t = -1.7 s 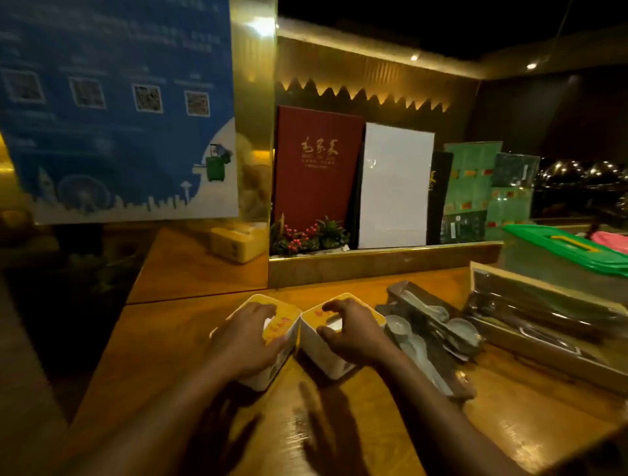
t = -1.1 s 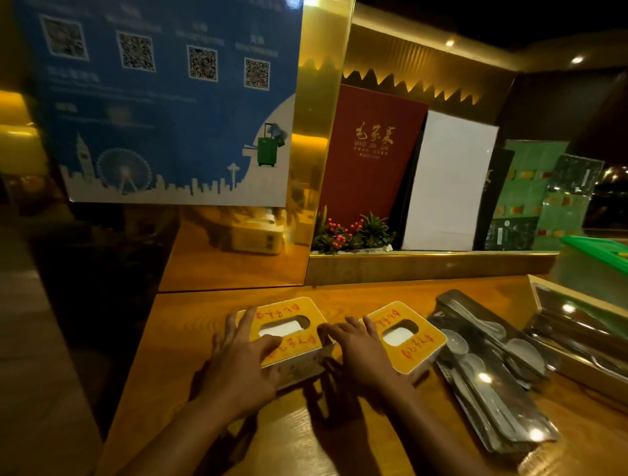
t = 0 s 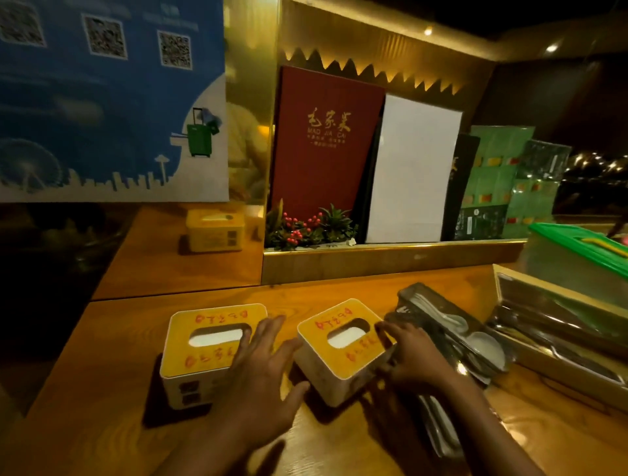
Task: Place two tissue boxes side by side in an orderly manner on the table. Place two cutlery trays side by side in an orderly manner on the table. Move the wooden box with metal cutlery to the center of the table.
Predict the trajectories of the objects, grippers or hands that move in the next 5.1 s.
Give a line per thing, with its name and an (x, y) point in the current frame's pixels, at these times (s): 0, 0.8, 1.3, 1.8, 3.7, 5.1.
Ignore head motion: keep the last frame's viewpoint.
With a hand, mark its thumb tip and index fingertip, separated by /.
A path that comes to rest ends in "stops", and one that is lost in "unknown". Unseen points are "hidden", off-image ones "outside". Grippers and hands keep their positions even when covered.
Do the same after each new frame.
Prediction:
smaller yellow-topped tissue box: (343, 348) (322, 336) (310, 334) stops
gray cutlery tray with long spoons: (437, 402) (447, 365) (446, 382) (413, 369) (385, 352) (385, 352)
gray cutlery tray with small spoons and ladle: (456, 332) (456, 332) (456, 332) (456, 332) (449, 344) (440, 338)
wooden box with metal cutlery: (564, 334) (564, 334) (564, 334) (564, 334) (573, 340) (478, 309)
left hand: (313, 379)/(307, 329) (331, 369)/(318, 326) (472, 418)/(435, 375) (429, 408)/(402, 365) (539, 394)/(495, 356) (487, 276)/(464, 271)
right hand: (371, 367)/(376, 326) (393, 351)/(396, 306) (470, 440)/(449, 371) (444, 423)/(432, 362) outside (593, 332)/(595, 300)

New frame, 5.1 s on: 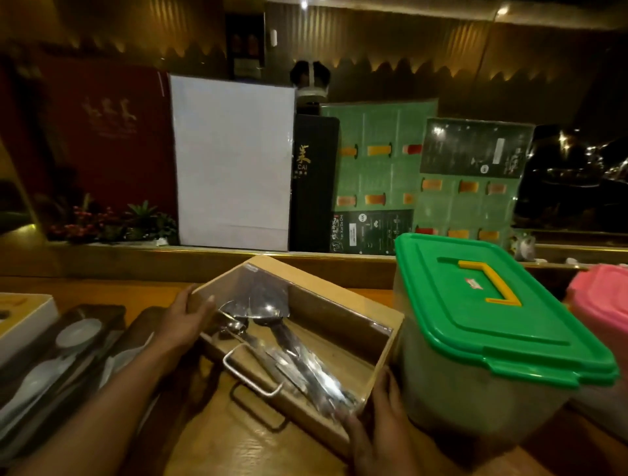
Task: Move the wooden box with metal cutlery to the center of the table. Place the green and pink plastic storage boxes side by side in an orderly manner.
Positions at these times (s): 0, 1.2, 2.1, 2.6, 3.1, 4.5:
wooden box with metal cutlery: (292, 343) (294, 325) (285, 328) stops
green-lidded plastic storage box: (491, 334) (491, 334) (481, 340) (489, 348) stops
pink-lidded plastic storage box: (603, 324) (603, 324) (603, 324) outside outside outside
left hand: (215, 295)/(204, 285) (250, 354)/(218, 316) (582, 392)/(512, 337) (551, 376)/(495, 342) outside outside
right hand: (333, 409)/(387, 359) (395, 398)/(393, 368) (594, 426)/(590, 374) outside outside outside

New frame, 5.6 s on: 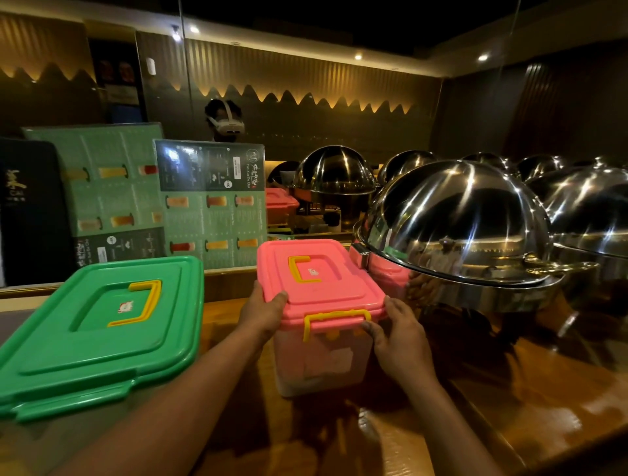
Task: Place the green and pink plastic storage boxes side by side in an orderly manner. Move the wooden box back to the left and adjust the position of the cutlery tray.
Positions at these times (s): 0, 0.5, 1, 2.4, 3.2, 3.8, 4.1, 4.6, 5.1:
wooden box with metal cutlery: (15, 319) (15, 319) (15, 319) (15, 319) (15, 319) (15, 319) outside outside outside
green-lidded plastic storage box: (103, 353) (103, 353) (123, 357) (199, 320) (201, 319) (222, 315) stops
pink-lidded plastic storage box: (318, 306) (317, 305) (201, 263) stops
left hand: (284, 291)/(272, 279) (287, 288)/(270, 279) (169, 326)/(170, 289) (151, 351)/(138, 288) (151, 338)/(141, 291) outside outside outside outside
right hand: (364, 320)/(386, 296) (367, 315)/(385, 292) (183, 355)/(207, 318) (198, 347)/(241, 310) (203, 346)/(243, 317) (8, 393)/(11, 378) outside/(32, 363) (3, 379)/(27, 364) (67, 385)/(89, 369)

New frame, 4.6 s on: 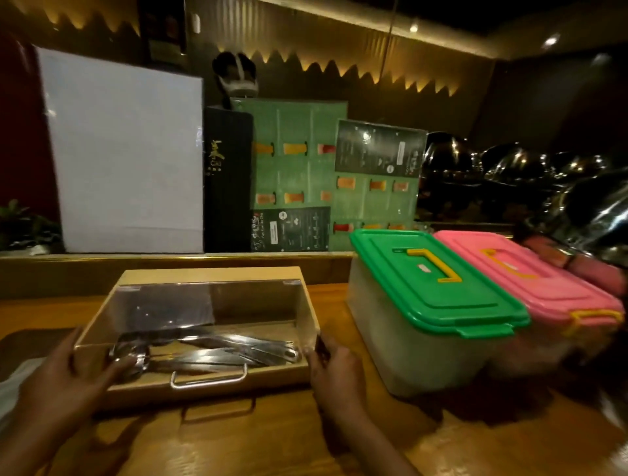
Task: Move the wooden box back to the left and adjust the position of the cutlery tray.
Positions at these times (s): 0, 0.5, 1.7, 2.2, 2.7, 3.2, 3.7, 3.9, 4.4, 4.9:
gray cutlery tray with small spoons and ladle: (25, 368) (25, 368) (25, 368) (25, 368) (25, 368) outside (88, 388) (123, 375) (155, 366) (146, 361)
wooden box with metal cutlery: (201, 334) (251, 336) (279, 334) (289, 333) (303, 332) stops
left hand: (136, 364)/(99, 327) (193, 375)/(159, 330) (205, 369)/(190, 324) (204, 365)/(188, 321) (66, 393)/(63, 355) outside (89, 403)/(91, 339) (114, 385)/(119, 330) (132, 377)/(132, 326) (65, 377)/(74, 333)
right hand: (306, 346)/(312, 333) (356, 356)/(363, 343) (388, 378)/(373, 340) (385, 360)/(375, 328) (180, 431)/(180, 412) outside outside/(117, 419) (117, 452)/(141, 398) (132, 450)/(158, 391) (30, 471)/(51, 431)

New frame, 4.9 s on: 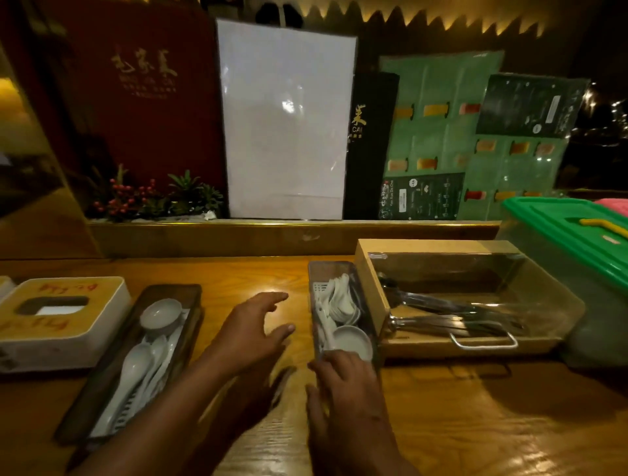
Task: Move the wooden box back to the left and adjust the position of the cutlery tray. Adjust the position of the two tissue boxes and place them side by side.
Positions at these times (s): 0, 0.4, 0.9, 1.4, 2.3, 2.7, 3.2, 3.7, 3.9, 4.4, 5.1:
smaller yellow-topped tissue box: (61, 322) (61, 322) (61, 322) (61, 322) (61, 322) (61, 322) (61, 322) (61, 322) (61, 322) (97, 313) (209, 283)
gray cutlery tray with long spoons: (137, 358) (151, 368) (209, 353) (268, 327) (282, 323) (284, 320) (284, 319) (280, 319) stops
left hand: (293, 324)/(287, 288) (165, 341)/(172, 310) (187, 353)/(205, 316) (254, 326)/(251, 298) (268, 315)/(266, 287) (268, 310)/(273, 288) (269, 311)/(269, 286) (252, 313)/(241, 285) (170, 301)/(169, 309) (71, 317)/(78, 284) (186, 301)/(185, 262)
right hand: (305, 396)/(307, 366) (96, 472)/(118, 376) (198, 422)/(210, 371) (259, 385)/(275, 347) (273, 404)/(287, 359) (274, 398)/(289, 354) (274, 400)/(289, 356) (246, 370)/(274, 327) (144, 367)/(165, 325) (104, 329)/(121, 303) (223, 296)/(241, 276)

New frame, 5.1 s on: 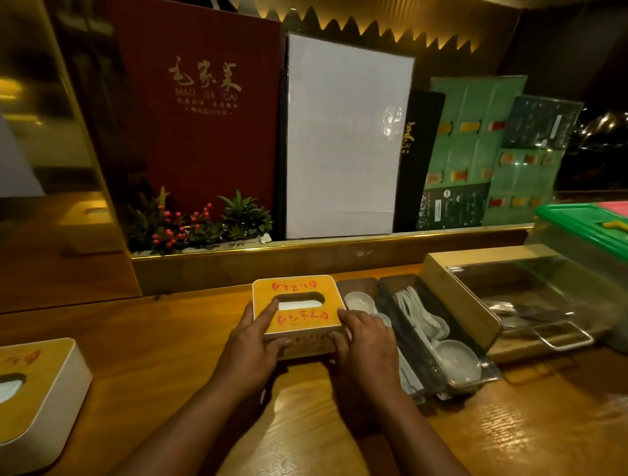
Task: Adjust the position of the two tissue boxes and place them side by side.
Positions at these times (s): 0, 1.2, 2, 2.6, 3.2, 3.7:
larger yellow-topped tissue box: (34, 402) (34, 402) (127, 373) (201, 328) (210, 322) (210, 322)
left hand: (287, 338)/(277, 294) (132, 338)/(137, 332) (92, 328)/(96, 315) (165, 340)/(149, 301) (175, 336)/(156, 298) (176, 335)/(157, 298)
right hand: (333, 328)/(342, 304) (104, 450)/(107, 388) (132, 396)/(169, 365) (210, 350)/(244, 332) (221, 343)/(253, 318) (222, 343)/(254, 318)

